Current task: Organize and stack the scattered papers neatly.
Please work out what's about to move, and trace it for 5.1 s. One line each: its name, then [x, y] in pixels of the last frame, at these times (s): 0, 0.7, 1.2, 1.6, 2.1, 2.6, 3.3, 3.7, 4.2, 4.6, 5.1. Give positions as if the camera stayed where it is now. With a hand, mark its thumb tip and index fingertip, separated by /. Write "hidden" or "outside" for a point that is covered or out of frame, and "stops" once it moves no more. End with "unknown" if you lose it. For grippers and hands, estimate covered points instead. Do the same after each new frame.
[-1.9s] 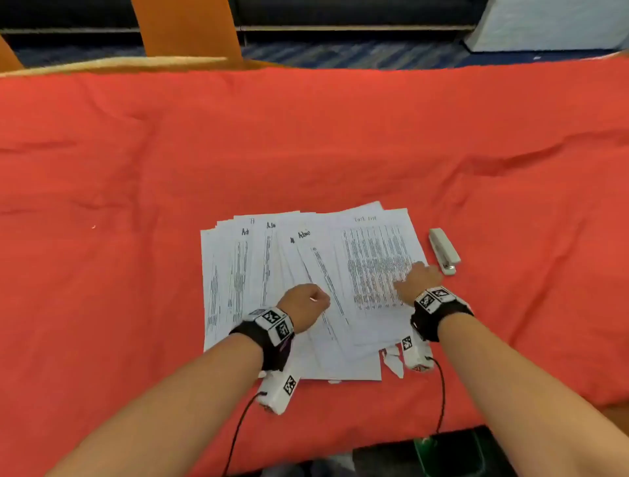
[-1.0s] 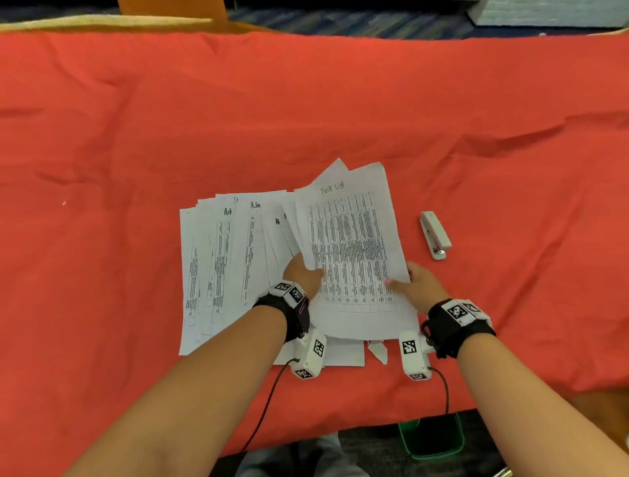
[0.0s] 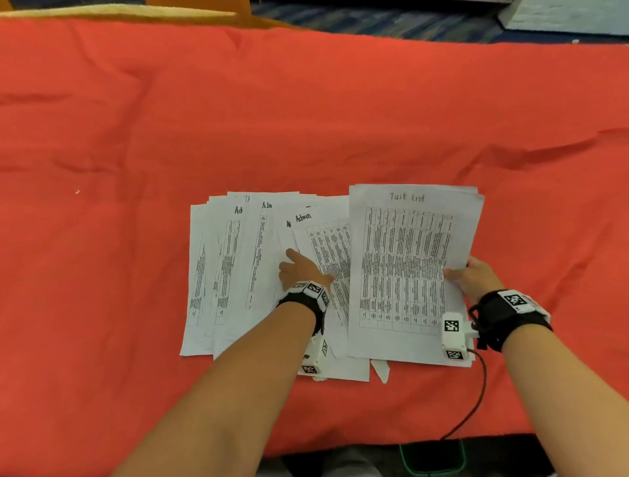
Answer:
stack of printed papers: [410, 272] [399, 272] [385, 266] [357, 261] [398, 268] [405, 276] [382, 269] [350, 248] [352, 260] [403, 263] [381, 264]
left hand: [334, 276]/[286, 253] [316, 288]/[307, 262] [294, 259]/[300, 239] [332, 264]/[318, 234] [322, 272]/[314, 249] [306, 274]/[300, 261] [285, 290]/[279, 268] [281, 272]/[292, 244] [291, 272]/[297, 268] [291, 292]/[259, 272] [258, 286]/[249, 275]
right hand: [441, 272]/[440, 258] [434, 269]/[430, 252] [422, 265]/[417, 245] [390, 253]/[394, 239] [431, 263]/[430, 247] [441, 276]/[443, 261] [415, 264]/[416, 249] [395, 252]/[389, 242] [389, 249]/[394, 229] [435, 268]/[440, 254] [413, 264]/[415, 246]

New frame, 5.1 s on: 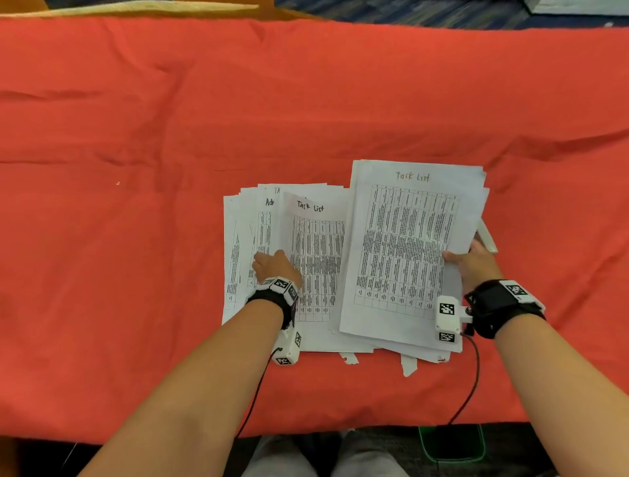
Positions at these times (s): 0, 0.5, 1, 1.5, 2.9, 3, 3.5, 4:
stack of printed papers: [409, 254] [384, 250] [348, 238] [326, 180] [304, 192] [304, 202] [305, 210] [306, 208]
left hand: [290, 274]/[281, 263] [299, 258]/[288, 236] [299, 236]/[299, 231] [276, 217]/[266, 199] [260, 190]/[255, 178] [262, 201]/[252, 188] [278, 213]/[266, 200] [260, 227]/[262, 211]
right hand: [443, 254]/[445, 237] [420, 249]/[421, 234] [385, 230]/[390, 209] [361, 202]/[364, 181] [342, 182]/[353, 152] [337, 194]/[349, 164] [327, 222]/[337, 200] [325, 235]/[331, 215]

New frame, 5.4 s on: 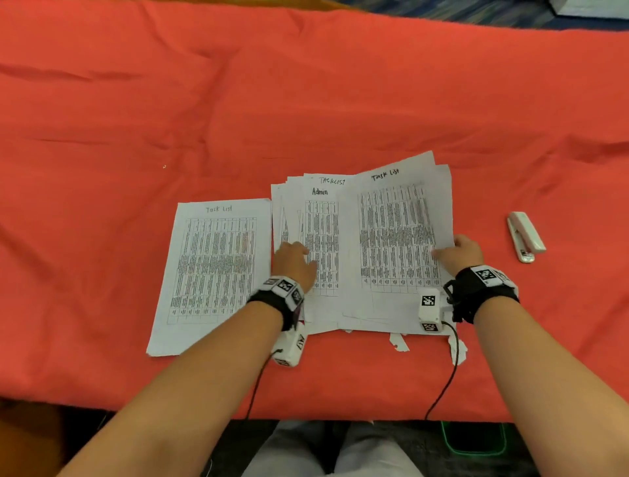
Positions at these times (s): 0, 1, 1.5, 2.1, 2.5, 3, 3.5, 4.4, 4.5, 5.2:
stack of printed papers with bold heading: [378, 246] [375, 239] [419, 240] [409, 239] [401, 224] [408, 225] [421, 219] [385, 198] [389, 180] [378, 172]
left hand: [314, 260]/[306, 251] [339, 251]/[338, 239] [317, 257]/[285, 249] [320, 250]/[317, 239] [360, 246]/[349, 236] [311, 264]/[288, 246] [320, 263]/[291, 248] [335, 207]/[329, 204] [342, 207]/[333, 191] [328, 175]/[319, 160]
right hand: [435, 253]/[442, 244] [409, 236]/[414, 224] [452, 250]/[455, 236] [441, 247]/[444, 234] [427, 235]/[434, 219] [435, 240]/[439, 224] [445, 238]/[449, 221] [423, 204]/[427, 184] [426, 192]/[445, 154] [398, 184]/[405, 168]

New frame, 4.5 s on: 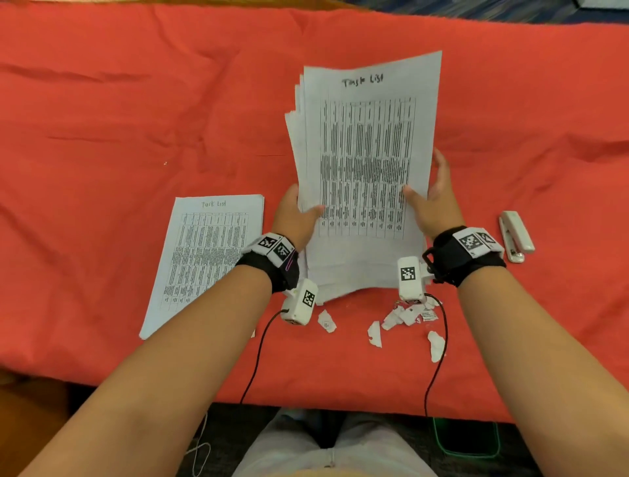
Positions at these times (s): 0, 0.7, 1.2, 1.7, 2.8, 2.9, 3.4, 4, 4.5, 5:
stack of printed papers with bold heading: [366, 177] [351, 169] [351, 168] [341, 172] [334, 173] [338, 176] [277, 132] [209, 263] [217, 261] [318, 160]
left hand: [322, 203]/[315, 187] [306, 171]/[298, 157] [304, 150]/[291, 134] [273, 108]/[272, 134] [277, 186]/[273, 163] [281, 200]/[279, 180] [216, 162]/[215, 148] [165, 265]/[165, 260] [172, 256]/[176, 252] [255, 191]/[254, 180]
right hand: [404, 189]/[424, 152] [373, 181]/[382, 166] [382, 160]/[387, 149] [364, 173]/[372, 154] [354, 187]/[362, 171] [352, 201]/[357, 184] [321, 167]/[310, 149] [240, 269]/[241, 266] [243, 259]/[250, 262] [349, 197]/[344, 178]

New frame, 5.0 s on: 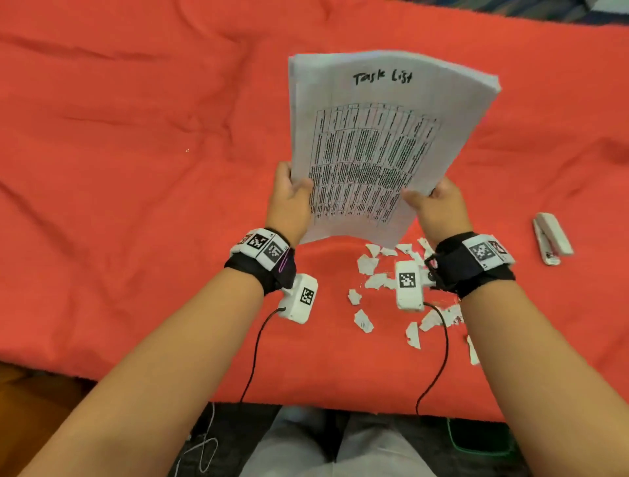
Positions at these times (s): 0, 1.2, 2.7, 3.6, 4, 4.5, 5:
stack of printed papers with bold heading: [375, 152] [426, 113] [427, 218] [496, 161] [471, 188] [462, 183] [442, 249]
left hand: [304, 183]/[305, 171] [397, 162]/[391, 149] [349, 218]/[349, 199] [426, 109]/[424, 102] [418, 142]/[425, 139] [400, 159]/[407, 151] [390, 169]/[392, 165]
right hand: [405, 192]/[401, 172] [477, 191]/[472, 181] [483, 245]/[488, 227] [532, 155]/[541, 132] [502, 195]/[502, 180] [504, 185]/[492, 170] [486, 213]/[481, 202]

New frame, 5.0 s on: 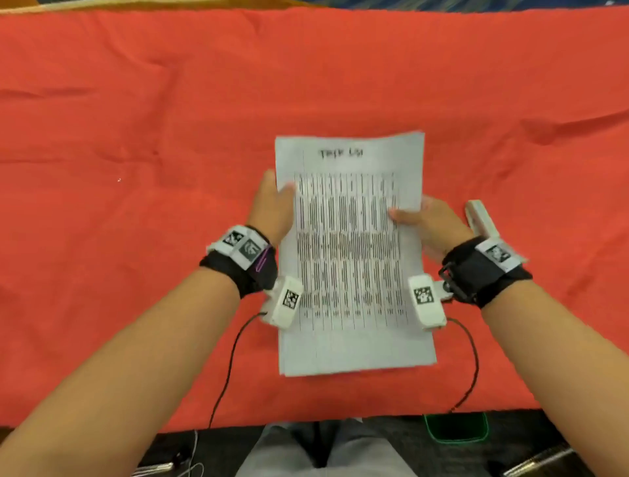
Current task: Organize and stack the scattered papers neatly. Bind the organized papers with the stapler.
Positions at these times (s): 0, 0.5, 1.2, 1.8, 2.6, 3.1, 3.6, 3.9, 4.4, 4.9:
stack of printed papers with bold heading: [351, 253] [343, 303] [342, 303] [342, 304] [344, 303] [345, 302] [344, 301] [344, 309] stops
light gray stapler: [481, 219] [481, 219] [481, 219] [481, 219] [481, 219] [468, 214] [325, 177] [299, 204] [297, 200] [293, 201]
left hand: [288, 181]/[293, 177] [296, 248]/[299, 246] [294, 238]/[301, 218] [294, 239]/[298, 219] [294, 242]/[297, 247] [293, 242]/[296, 246] [295, 241]/[296, 245] [294, 248]/[293, 248] [293, 242]/[293, 245] [295, 242]/[293, 246]
right hand: [386, 213]/[383, 202] [379, 238]/[382, 212] [376, 237]/[365, 218] [376, 236]/[371, 219] [413, 205]/[426, 192] [469, 210]/[486, 221] [326, 170]/[321, 173] [299, 177]/[297, 188] [294, 171]/[302, 184] [284, 167]/[302, 187]

